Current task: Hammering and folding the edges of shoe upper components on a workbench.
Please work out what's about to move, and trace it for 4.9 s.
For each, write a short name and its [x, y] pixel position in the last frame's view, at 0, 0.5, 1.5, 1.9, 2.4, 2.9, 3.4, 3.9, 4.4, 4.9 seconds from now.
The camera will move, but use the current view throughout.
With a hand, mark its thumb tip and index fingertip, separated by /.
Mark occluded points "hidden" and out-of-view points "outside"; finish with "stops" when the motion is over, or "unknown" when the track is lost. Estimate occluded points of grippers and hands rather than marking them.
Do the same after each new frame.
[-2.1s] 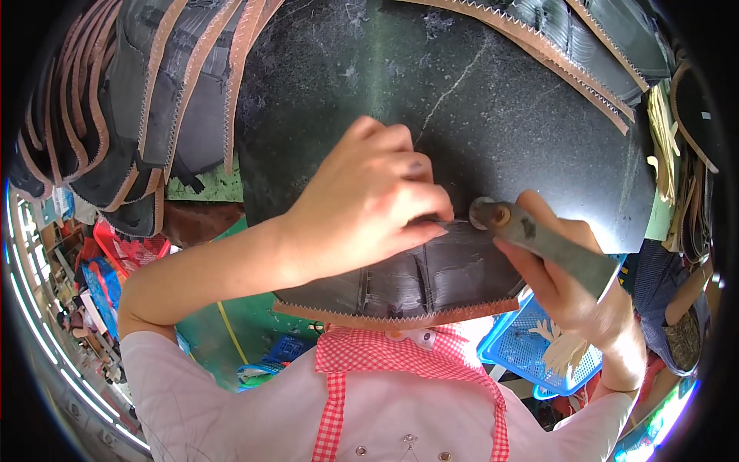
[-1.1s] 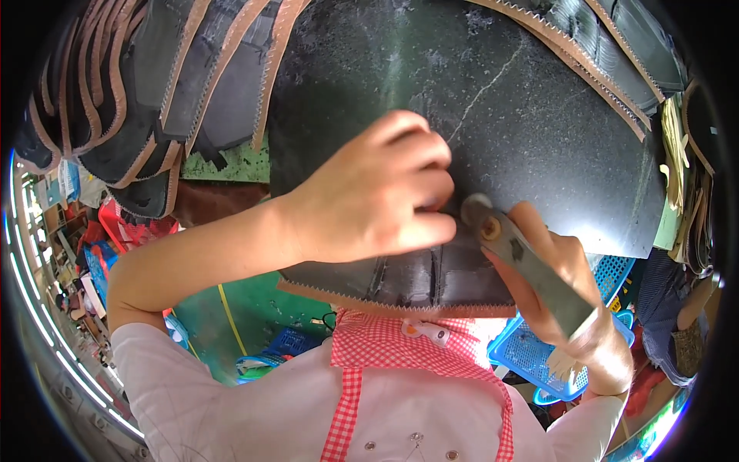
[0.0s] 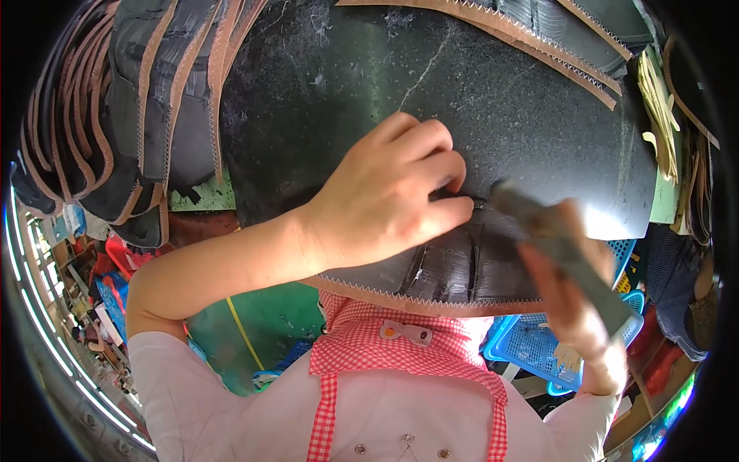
metal hammer with wooden handle: [557, 248] [539, 225] [561, 242] [566, 239] [529, 228] [481, 263] [497, 239] [475, 237] [424, 274] [428, 265]
black shoe upper with brown zigzag trim: [441, 260] [443, 253] [447, 259] [453, 261] [442, 265] [428, 269] [428, 267] [418, 271] [391, 272] [374, 267]
left hand: [441, 217]/[463, 208] [461, 211]/[455, 196] [450, 223]/[450, 209] [433, 225]/[449, 217] [409, 220]/[421, 208] [400, 213]/[409, 193] [382, 230]/[386, 221] [370, 230]/[376, 214] [354, 230]/[357, 215] [339, 227]/[340, 204]
right hand: [523, 240]/[534, 227] [521, 232]/[524, 202] [531, 243]/[538, 226] [508, 250]/[514, 232] [492, 246]/[491, 226] [472, 247]/[472, 232] [458, 250]/[464, 230] [441, 250]/[443, 229] [411, 261]/[412, 242] [399, 256]/[397, 235]

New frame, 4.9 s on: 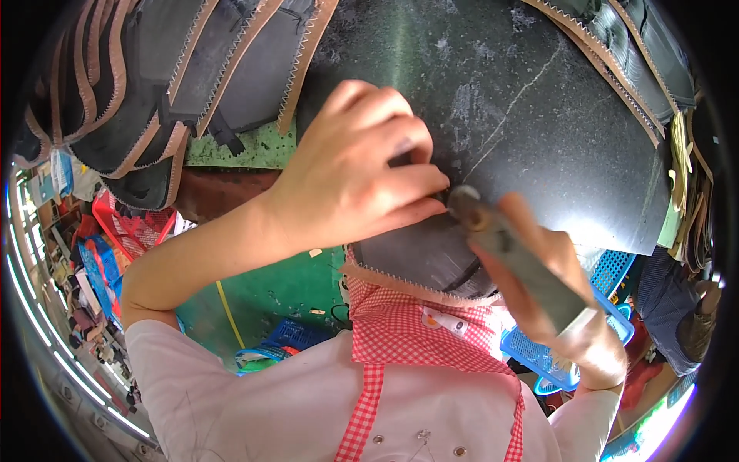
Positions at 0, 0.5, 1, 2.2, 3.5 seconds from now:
metal hammer with wooden handle: [514, 254] [545, 239] [519, 236] [547, 198] [648, 183]
black shoe upper with brown zigzag trim: [456, 252] [458, 245] [446, 241] [466, 244] outside
black shoe upper with brown zigzag trim: [658, 49] [658, 49] [658, 49] [658, 49] outside
left hand: [416, 205]/[430, 180] [411, 202]/[423, 189] [401, 193]/[413, 175] [412, 211]/[418, 182] unknown
right hand: [483, 243]/[484, 222] [497, 234]/[502, 221] [483, 235]/[489, 221] [521, 203]/[537, 191] [660, 88]/[665, 71]

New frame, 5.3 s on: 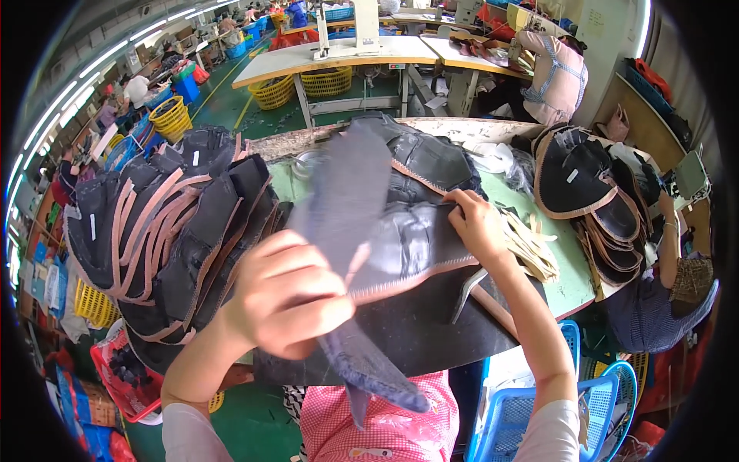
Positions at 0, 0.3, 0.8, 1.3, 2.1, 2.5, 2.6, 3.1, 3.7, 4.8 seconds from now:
metal hammer with wooden handle: [483, 297] [483, 297] [479, 295] [457, 350] [435, 335] [418, 357] [422, 338] [417, 345] [412, 341] [395, 361]
black shoe upper with brown zigzag trim: [341, 260] [293, 354] [327, 384] [350, 378] [348, 373] [342, 379] [342, 379] [342, 382] [342, 383] [332, 391]
left hand: [333, 316]/[340, 305] [308, 338]/[335, 310] [378, 357]/[382, 355] [401, 347]/[401, 342] [387, 354]/[392, 349] [381, 360]/[385, 348] [381, 362]/[384, 350] [379, 361]/[378, 356] [383, 366]/[383, 359] [347, 375]/[352, 368]
right hand: [455, 213]/[448, 203] [456, 214]/[454, 204] [487, 311]/[495, 295] [452, 369]/[456, 360] [426, 361]/[430, 349] [419, 369]/[421, 358] [422, 363]/[425, 354] [420, 364]/[420, 354] [421, 359]/[423, 342] [392, 382]/[389, 369]

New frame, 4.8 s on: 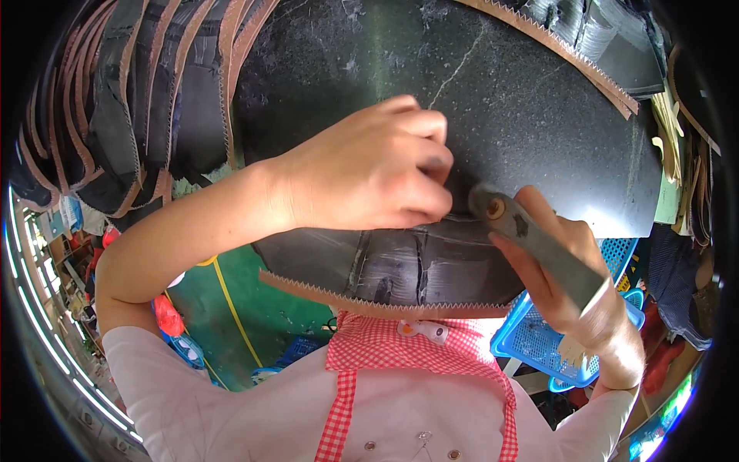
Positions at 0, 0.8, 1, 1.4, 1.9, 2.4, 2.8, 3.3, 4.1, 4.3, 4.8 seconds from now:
metal hammer with wooden handle: [533, 240] [501, 253] [560, 236] [605, 227] [479, 260] [616, 202] [573, 240] [590, 214] [547, 211] [527, 220] [538, 216]
black shoe upper with brown zigzag trim: [393, 260] [382, 263] [383, 263] [383, 260] [377, 267] [477, 234] [474, 234] [476, 241] [467, 238] [459, 242] [459, 253]
left hand: [415, 220]/[427, 210] [395, 216]/[401, 203] [399, 220]/[399, 214] [446, 196]/[448, 186] [444, 54]/[431, 52] [466, 201]/[489, 168] [460, 185]/[472, 170] [461, 197]/[476, 193] [425, 199]/[438, 186] [420, 199]/[431, 178] [401, 216]/[411, 202]
right hand: [492, 252]/[494, 228] [475, 256]/[479, 242] [494, 235]/[501, 217] [550, 242]/[558, 222] [445, 271]/[462, 232] [562, 198]/[582, 173] [538, 242]/[551, 225] [538, 219]/[544, 196] [503, 216]/[507, 202] [493, 225]/[494, 210] [491, 220]/[497, 207]

